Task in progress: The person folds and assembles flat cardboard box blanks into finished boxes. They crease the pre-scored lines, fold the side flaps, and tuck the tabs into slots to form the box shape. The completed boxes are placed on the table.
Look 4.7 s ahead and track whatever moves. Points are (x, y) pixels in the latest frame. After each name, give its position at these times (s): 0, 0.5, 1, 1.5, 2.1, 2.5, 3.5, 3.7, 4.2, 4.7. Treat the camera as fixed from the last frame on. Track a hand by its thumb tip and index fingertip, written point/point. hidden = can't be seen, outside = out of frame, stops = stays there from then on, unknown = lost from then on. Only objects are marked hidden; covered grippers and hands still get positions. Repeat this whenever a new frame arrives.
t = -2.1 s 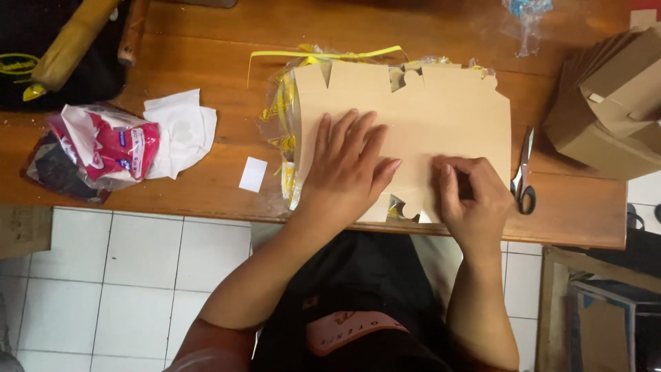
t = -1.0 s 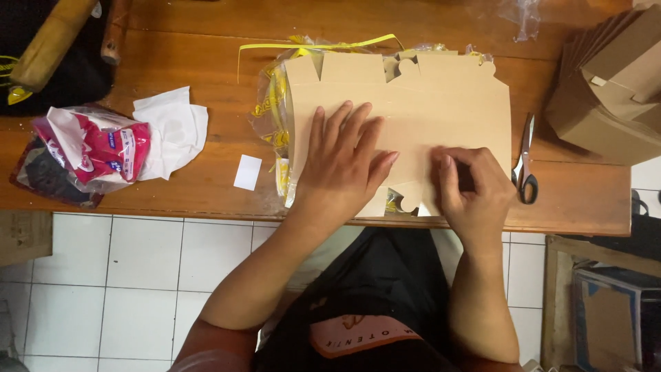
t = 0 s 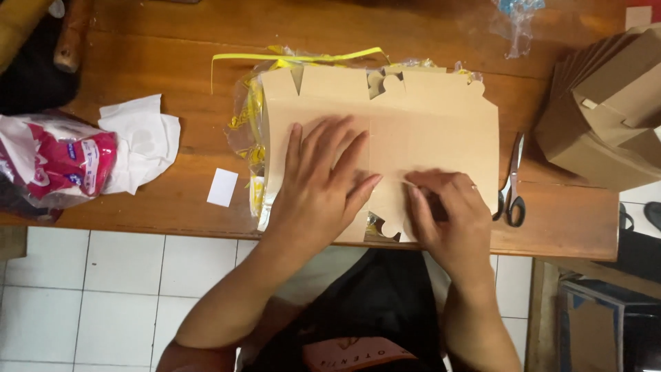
left hand: (377, 174)/(364, 140) (298, 247)/(303, 200) (315, 261)/(310, 211) (307, 214)/(303, 227) (317, 210)/(305, 179) (325, 202)/(306, 188) (327, 195)/(310, 173) (328, 197)/(310, 177) (330, 194)/(314, 166) (332, 196)/(316, 169)
right hand: (414, 189)/(410, 176) (333, 253)/(325, 201) (346, 230)/(338, 215) (343, 228)/(339, 221) (352, 212)/(351, 184) (350, 214)/(352, 190) (344, 219)/(347, 203) (345, 221)/(348, 204) (345, 213)/(347, 186) (351, 212)/(353, 188)

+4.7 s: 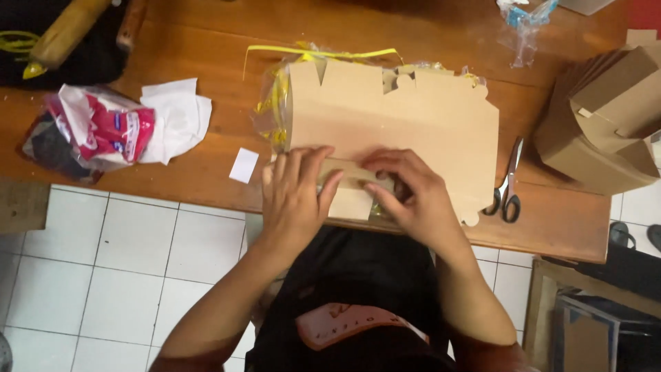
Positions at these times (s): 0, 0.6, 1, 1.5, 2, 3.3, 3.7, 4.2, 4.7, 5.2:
left hand: (343, 175)/(331, 150) (341, 175)/(328, 154) (346, 176)/(329, 157) (341, 180)/(326, 157) (350, 185)/(328, 156) (319, 172)/(334, 156) (322, 174)/(334, 155) (323, 172)/(337, 157) (327, 169)/(333, 145) (328, 161)/(336, 139)

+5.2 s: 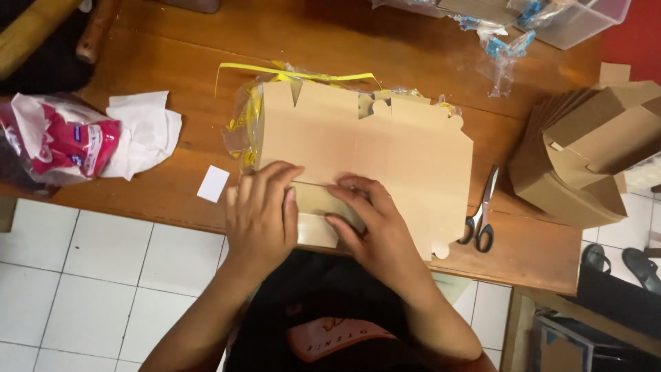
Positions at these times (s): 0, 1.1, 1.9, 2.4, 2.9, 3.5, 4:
left hand: (292, 192)/(303, 169) (309, 204)/(315, 194) (286, 247)/(289, 210) (251, 231)/(259, 216) (267, 208)/(252, 191) (261, 189)/(249, 186) (281, 150)/(263, 102)
right hand: (325, 219)/(324, 187) (323, 235)/(315, 214) (326, 248)/(336, 214) (323, 227)/(326, 195) (303, 231)/(311, 205) (265, 243)/(262, 201) (293, 269)/(283, 224)

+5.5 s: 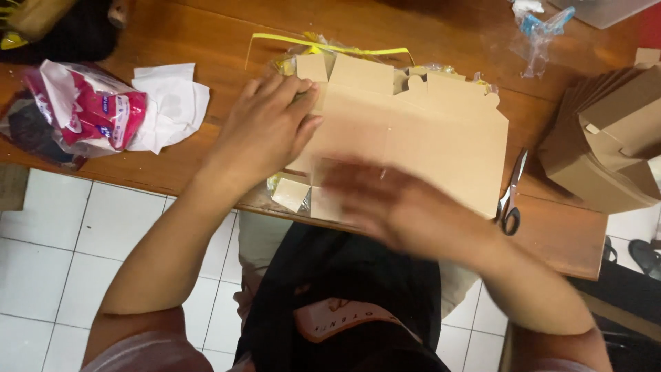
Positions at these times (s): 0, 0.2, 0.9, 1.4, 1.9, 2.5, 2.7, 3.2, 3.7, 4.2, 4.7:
flat brown cardboard box blank: (398, 143) (393, 148) (396, 147) (396, 147) (390, 147) (392, 150) (394, 148) (393, 148) (399, 147) (399, 149) (395, 159)
left hand: (319, 119)/(313, 91) (324, 121)/(315, 94) (321, 94)/(339, 50) (321, 90)/(330, 91) (344, 123)/(352, 100) (352, 136)/(332, 113) (352, 134)/(341, 107) (354, 116)/(360, 91) (377, 93)/(385, 91) (365, 90)/(375, 89) (359, 94)/(366, 92)
right hand: (342, 221)/(325, 190) (363, 123)/(367, 73) (357, 103)/(385, 67) (389, 113)/(380, 108) (365, 114)/(366, 111) (375, 130)/(395, 99) (369, 131)/(385, 102) (399, 122)/(418, 73) (406, 116)/(430, 82) (409, 111)/(425, 86) (420, 111)/(426, 104)

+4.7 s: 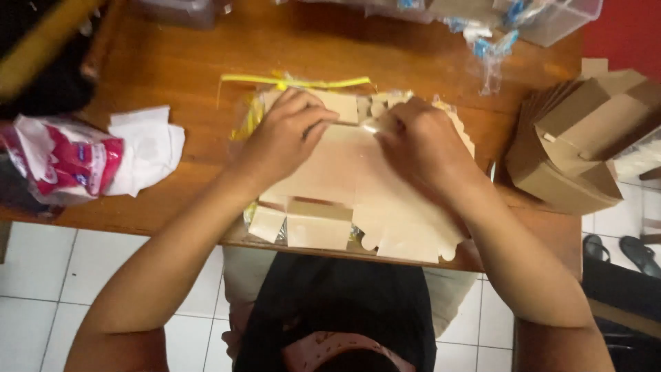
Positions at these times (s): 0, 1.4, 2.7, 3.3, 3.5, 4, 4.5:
flat brown cardboard box blank: (365, 174) (365, 167) (370, 157) stops
left hand: (323, 114)/(329, 112) (324, 114)/(329, 112) (343, 202)/(350, 198) (333, 207)/(338, 215) (337, 195)/(341, 192) (358, 231)/(366, 213) (374, 219)/(366, 217)
right hand: (384, 126)/(388, 120) (382, 152)/(382, 130) (363, 229)/(357, 199) (372, 217)/(359, 196) (365, 203)/(357, 174) (367, 200)/(388, 146) (382, 204)/(389, 150)

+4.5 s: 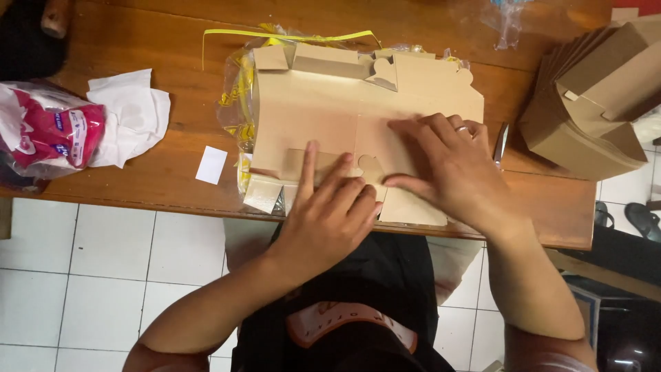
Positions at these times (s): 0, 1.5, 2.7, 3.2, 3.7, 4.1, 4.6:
left hand: (377, 199)/(368, 197) (384, 211)/(391, 197) (384, 201)/(382, 179) (395, 223)/(400, 192) (394, 212)/(395, 202) (396, 204)/(395, 214) (396, 189)/(406, 180)
right hand: (385, 183)/(394, 123) (400, 157)/(404, 109) (421, 205)/(424, 180) (408, 191)/(427, 134) (423, 201)/(459, 124) (426, 179)/(455, 112) (431, 98)/(429, 69)

